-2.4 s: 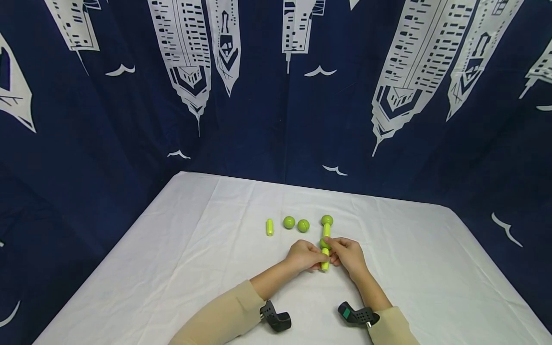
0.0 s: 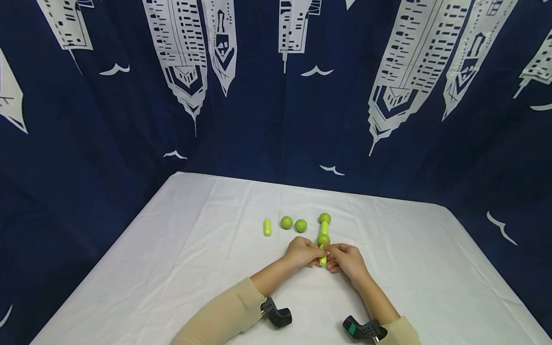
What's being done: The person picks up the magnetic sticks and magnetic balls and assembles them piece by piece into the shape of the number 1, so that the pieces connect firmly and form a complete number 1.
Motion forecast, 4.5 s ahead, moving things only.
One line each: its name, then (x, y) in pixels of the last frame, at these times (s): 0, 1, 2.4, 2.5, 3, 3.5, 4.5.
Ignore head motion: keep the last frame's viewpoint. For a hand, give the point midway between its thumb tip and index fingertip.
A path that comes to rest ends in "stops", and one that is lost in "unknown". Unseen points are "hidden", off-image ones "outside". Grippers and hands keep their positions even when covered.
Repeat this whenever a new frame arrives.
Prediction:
left hand: (329, 254) (330, 255) (306, 224) (305, 221) (306, 219) (310, 223) (311, 225)

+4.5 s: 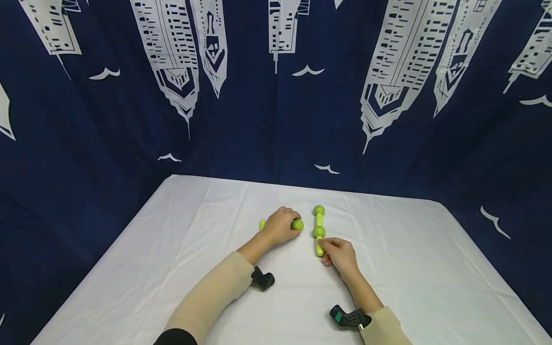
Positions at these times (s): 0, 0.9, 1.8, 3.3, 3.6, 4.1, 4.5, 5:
green magnetic ball: (298, 225) (300, 232) (306, 245) (315, 259) stops
left hand: (306, 225) (309, 233) (315, 246) (324, 262) stops

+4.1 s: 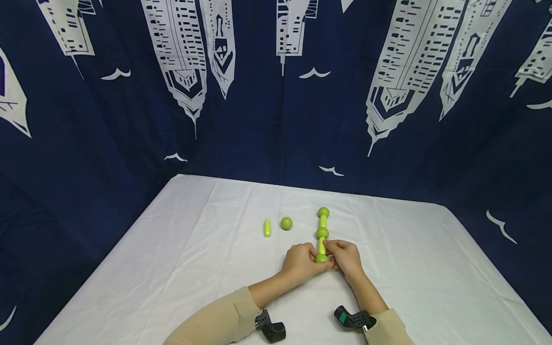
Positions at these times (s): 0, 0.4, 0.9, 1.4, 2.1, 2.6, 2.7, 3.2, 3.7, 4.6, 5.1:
green magnetic ball: (322, 259) (321, 258) (320, 258) (320, 252) stops
left hand: (331, 262) (331, 262) (330, 262) (329, 257) (330, 250) (330, 250) (329, 250) (301, 237) (276, 223) (273, 227) (273, 227)

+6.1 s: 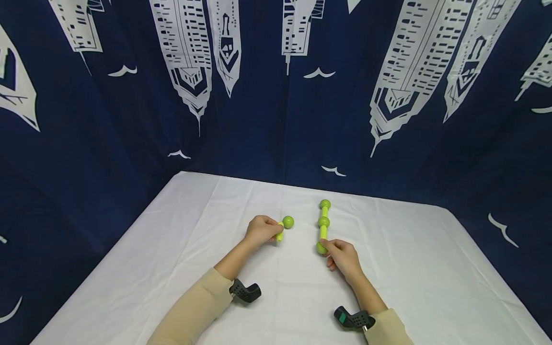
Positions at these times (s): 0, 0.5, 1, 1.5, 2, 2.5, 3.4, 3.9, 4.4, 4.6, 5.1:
lime green magnetic stick: (279, 233) (292, 244) (300, 251) (309, 258) (315, 263) (319, 266) stops
left hand: (285, 229) (299, 240) (306, 247) (316, 254) (322, 259) (325, 262) stops

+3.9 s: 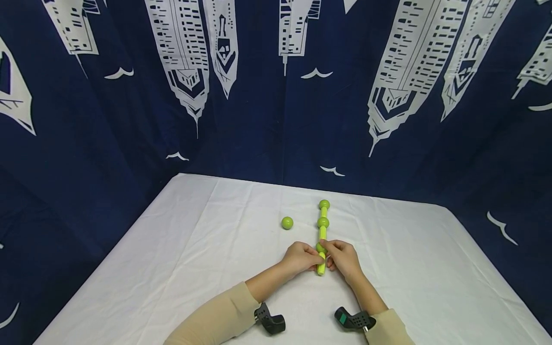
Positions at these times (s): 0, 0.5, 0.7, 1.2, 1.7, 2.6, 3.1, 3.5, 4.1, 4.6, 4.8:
left hand: (327, 261) (328, 261) (327, 260) (328, 261) (328, 260) (327, 258) (327, 259) (328, 259) (309, 244) (291, 228) (289, 225)
right hand: (327, 244) (326, 245) (327, 246) (326, 246) (326, 246) (328, 254) (326, 256) (326, 255) (326, 252) stops

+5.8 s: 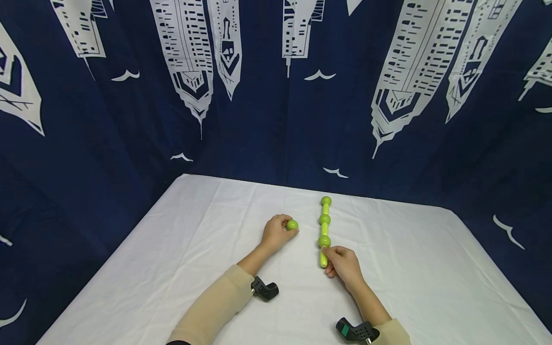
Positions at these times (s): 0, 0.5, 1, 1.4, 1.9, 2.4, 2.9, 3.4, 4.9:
green magnetic ball: (292, 225) (292, 226) (294, 228) (300, 238) (304, 249) (308, 260) (314, 268) (318, 271) (320, 269)
left hand: (301, 225) (301, 227) (303, 229) (309, 239) (313, 251) (317, 262) (323, 271) (327, 275) (329, 273)

